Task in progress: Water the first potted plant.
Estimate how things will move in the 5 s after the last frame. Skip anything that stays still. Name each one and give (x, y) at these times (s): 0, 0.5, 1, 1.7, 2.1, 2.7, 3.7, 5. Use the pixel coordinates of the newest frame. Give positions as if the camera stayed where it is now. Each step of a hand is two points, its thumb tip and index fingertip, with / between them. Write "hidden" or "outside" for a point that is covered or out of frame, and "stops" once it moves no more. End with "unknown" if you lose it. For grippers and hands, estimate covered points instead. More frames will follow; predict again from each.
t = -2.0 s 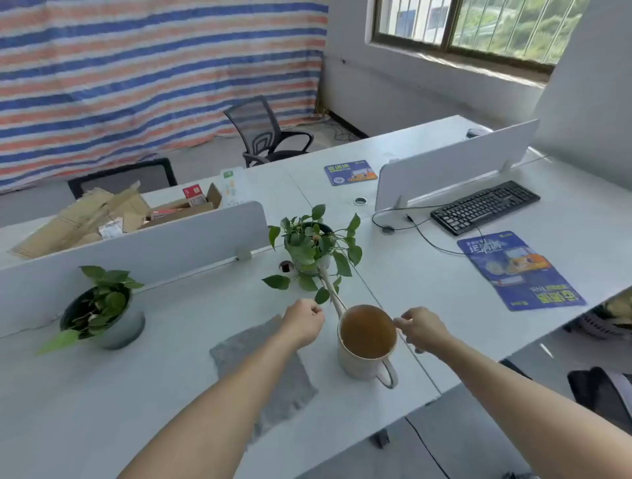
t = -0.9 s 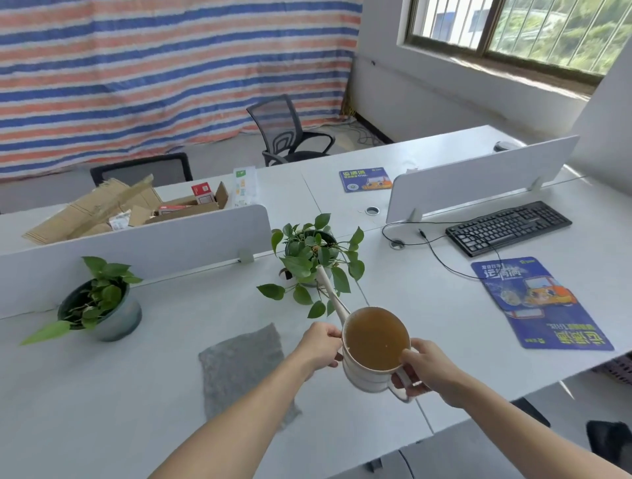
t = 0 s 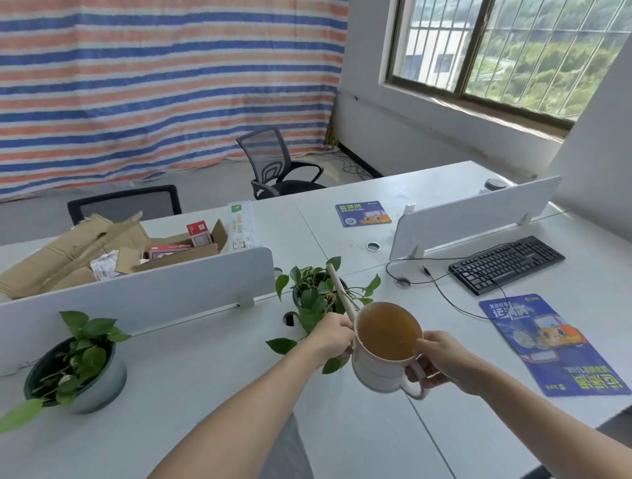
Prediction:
cream watering can: (385, 345) (377, 339) (385, 338) (395, 335) (394, 345) (405, 333) (409, 337) (410, 330)
left hand: (350, 330)/(361, 334) (345, 326)/(354, 329) (351, 327)/(359, 329) (359, 323)/(367, 326) (356, 331)/(363, 335) (368, 322)/(374, 326) (372, 327)/(378, 329) (373, 323)/(379, 323)
right hand: (421, 352)/(411, 358) (412, 342)/(403, 349) (419, 341)/(411, 348) (428, 335)/(421, 343) (428, 344)/(420, 354) (440, 332)/(433, 340) (443, 334)/(436, 343) (445, 329)/(437, 337)

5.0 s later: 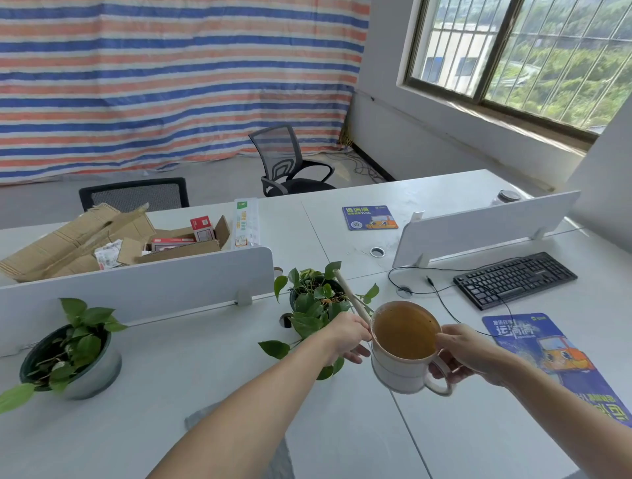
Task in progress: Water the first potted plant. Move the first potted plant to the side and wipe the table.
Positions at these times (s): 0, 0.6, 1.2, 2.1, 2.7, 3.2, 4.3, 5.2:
cream watering can: (404, 345) (397, 356) (398, 356) (334, 383) (179, 458) outside outside outside
left hand: (366, 335)/(373, 335) (357, 347)/(365, 348) (357, 346)/(364, 347) (279, 394)/(290, 392) outside outside (12, 446)/outside (281, 302)/(285, 304)
right hand: (441, 347)/(432, 355) (434, 358)/(426, 365) (435, 359)/(427, 366) (366, 408)/(354, 414) outside outside outside (355, 273)/(349, 271)

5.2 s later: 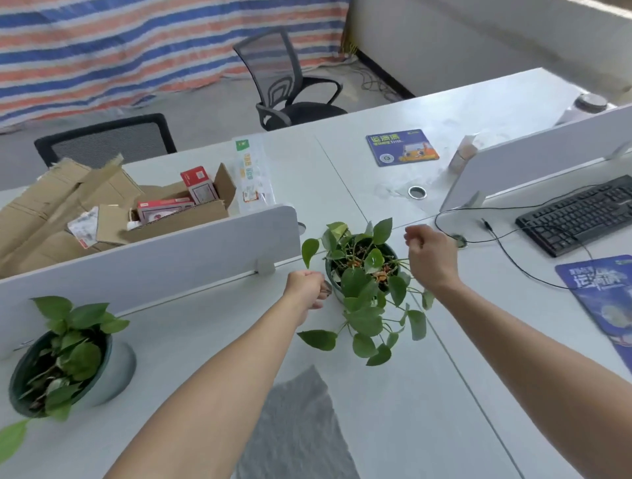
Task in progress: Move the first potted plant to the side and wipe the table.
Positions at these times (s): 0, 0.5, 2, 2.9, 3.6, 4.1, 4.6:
potted pothos with trailing vines: (360, 269) (360, 272) (240, 298) stops
grey cloth: (294, 435) (294, 435) (297, 457) (464, 429) (421, 301) (396, 265) (381, 245)
left hand: (319, 278)/(325, 280) (330, 281)/(329, 283) (229, 409)/(230, 407) (297, 387)/(273, 366) (297, 389)/(271, 378) (296, 387)/(272, 369) (295, 391)/(272, 370)
right hand: (418, 236)/(407, 231) (400, 263)/(396, 273) (287, 476)/(289, 440) (440, 430)/(452, 393) (393, 302)/(413, 282) (374, 266)/(385, 251) (355, 250)/(371, 236)

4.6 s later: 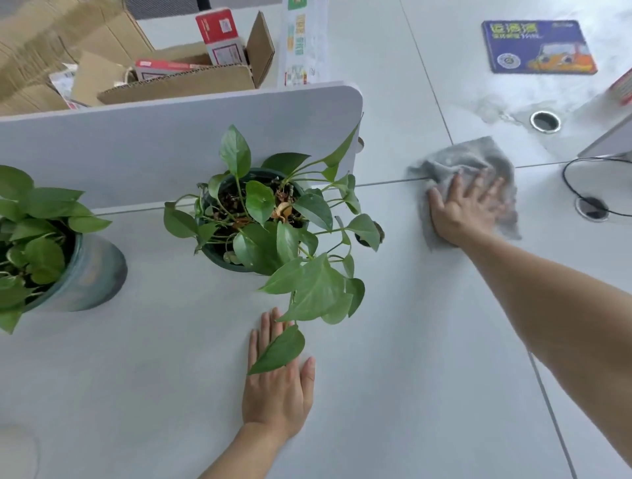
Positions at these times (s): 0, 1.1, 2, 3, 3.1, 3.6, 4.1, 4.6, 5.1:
potted pothos with trailing vines: (254, 221) (254, 221) (254, 221) (254, 221) (254, 221) (255, 223) (283, 251) (413, 247) (455, 201)
grey cloth: (468, 190) (365, 321) (448, 385) outside outside outside stops
left hand: (305, 356)/(282, 322) (226, 359)/(207, 321) (228, 360)/(210, 319) (177, 458)/(184, 467) (157, 438)/(165, 450) (99, 211)/(66, 254) (196, 236)/(213, 245) (340, 255)/(360, 260) (416, 228)/(406, 207)
right hand: (430, 189)/(456, 174) (313, 316)/(322, 287) (401, 388)/(419, 357) outside outside (223, 259)/(209, 274) (310, 288)/(300, 297) (472, 251)/(460, 266) (537, 205)/(518, 211)

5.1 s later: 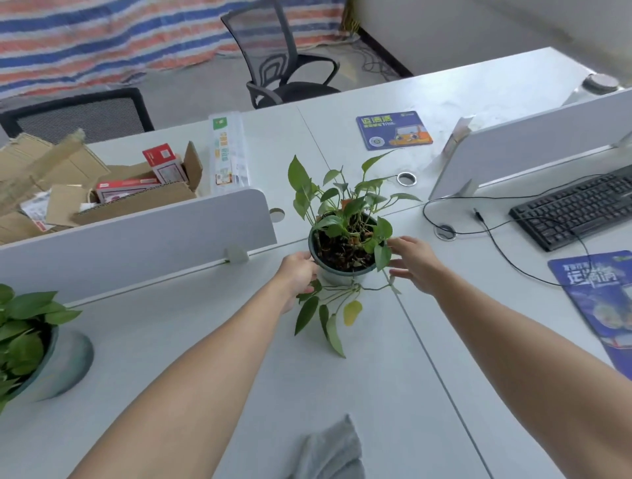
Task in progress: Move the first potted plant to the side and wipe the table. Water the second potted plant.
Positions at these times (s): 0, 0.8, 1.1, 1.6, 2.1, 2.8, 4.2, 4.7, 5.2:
grey cloth: (331, 452) outside outside (224, 431) (218, 341) (219, 299) outside outside outside
left hand: (315, 270)/(311, 257) (162, 426)/(160, 444) (105, 459)/(107, 432) (119, 403)/(107, 375) (122, 397)/(113, 384) (122, 395)/(114, 376) outside outside outside
right hand: (389, 241)/(381, 246) (335, 469)/(345, 428) outside/(206, 470) (191, 447)/(197, 401) (200, 348)/(202, 315) (186, 304)/(198, 277) outside outside outside

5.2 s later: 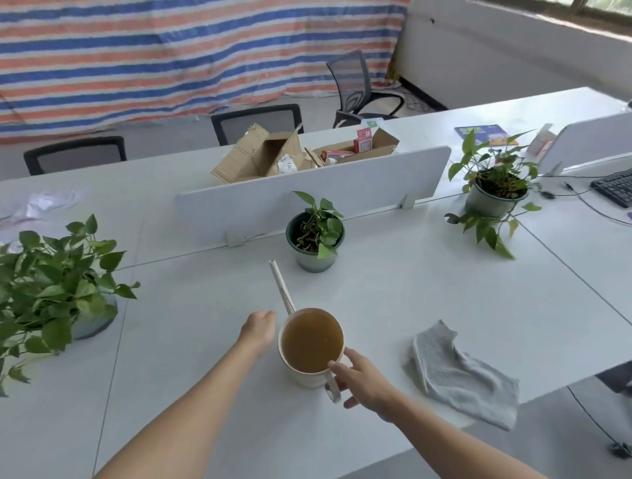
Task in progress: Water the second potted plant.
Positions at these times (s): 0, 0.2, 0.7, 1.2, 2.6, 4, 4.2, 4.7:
cream watering can: (311, 348) (312, 347) (330, 330) (383, 280) (388, 270) (385, 263) (387, 270) (398, 263)
left hand: (271, 314)/(277, 327) (285, 318)/(289, 335) (302, 299)/(312, 314) (355, 247)/(364, 256) (356, 232)/(363, 245) (352, 226)/(361, 238) (354, 231)/(363, 244) (366, 226)/(375, 236)
right hand: (329, 362)/(328, 354) (327, 362)/(321, 348) (354, 346)/(341, 339) (423, 282)/(408, 286) (419, 262)/(407, 270) (418, 254)/(408, 263) (420, 262)/(408, 270) (430, 253)/(418, 263)

